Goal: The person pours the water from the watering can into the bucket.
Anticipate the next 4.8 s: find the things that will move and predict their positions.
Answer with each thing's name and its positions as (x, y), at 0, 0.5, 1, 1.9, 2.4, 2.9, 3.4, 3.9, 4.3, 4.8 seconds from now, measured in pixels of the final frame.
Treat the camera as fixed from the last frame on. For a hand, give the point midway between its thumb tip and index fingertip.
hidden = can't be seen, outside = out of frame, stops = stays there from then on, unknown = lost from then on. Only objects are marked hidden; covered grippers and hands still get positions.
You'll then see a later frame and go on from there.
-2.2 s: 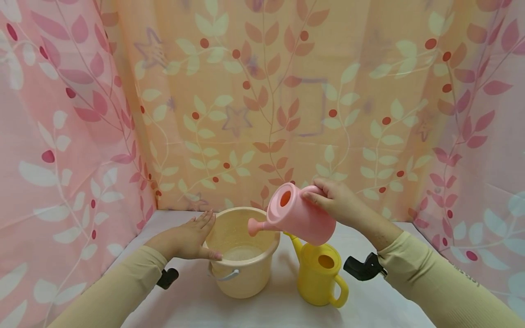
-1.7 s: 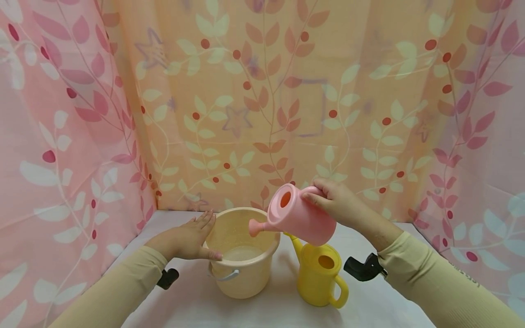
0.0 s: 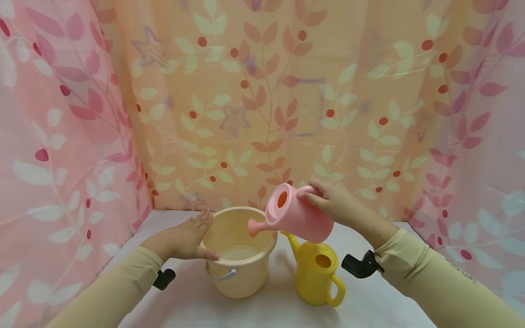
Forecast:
right hand: (304, 200) (305, 200) (304, 200) (301, 200) (299, 201) (300, 200) (295, 202) (293, 203) (289, 203) (287, 205)

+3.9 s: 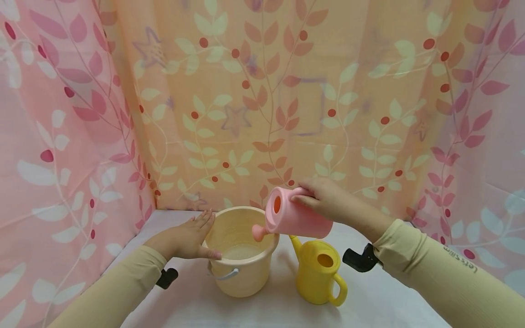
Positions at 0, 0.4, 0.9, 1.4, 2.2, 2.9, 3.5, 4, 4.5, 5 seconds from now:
pink watering can: (298, 214) (296, 214) (293, 214) (290, 214) (283, 213) (277, 212) (278, 212) (280, 211) stops
right hand: (295, 202) (290, 202) (288, 204) (280, 206) (273, 204) (265, 208) (265, 209) (268, 208) stops

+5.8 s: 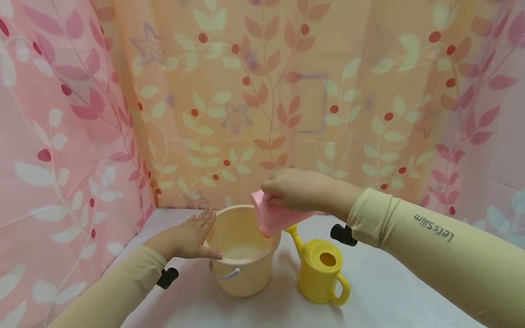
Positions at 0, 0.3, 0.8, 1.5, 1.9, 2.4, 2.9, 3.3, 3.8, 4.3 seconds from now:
pink watering can: (282, 209) (283, 208) (282, 209) (286, 210) (290, 213) (296, 208) (311, 208) (318, 217) (318, 224) (338, 220)
right hand: (270, 204) (270, 204) (269, 207) (277, 205) (287, 208) (295, 206) (322, 196) (338, 202) (344, 211) (363, 209)

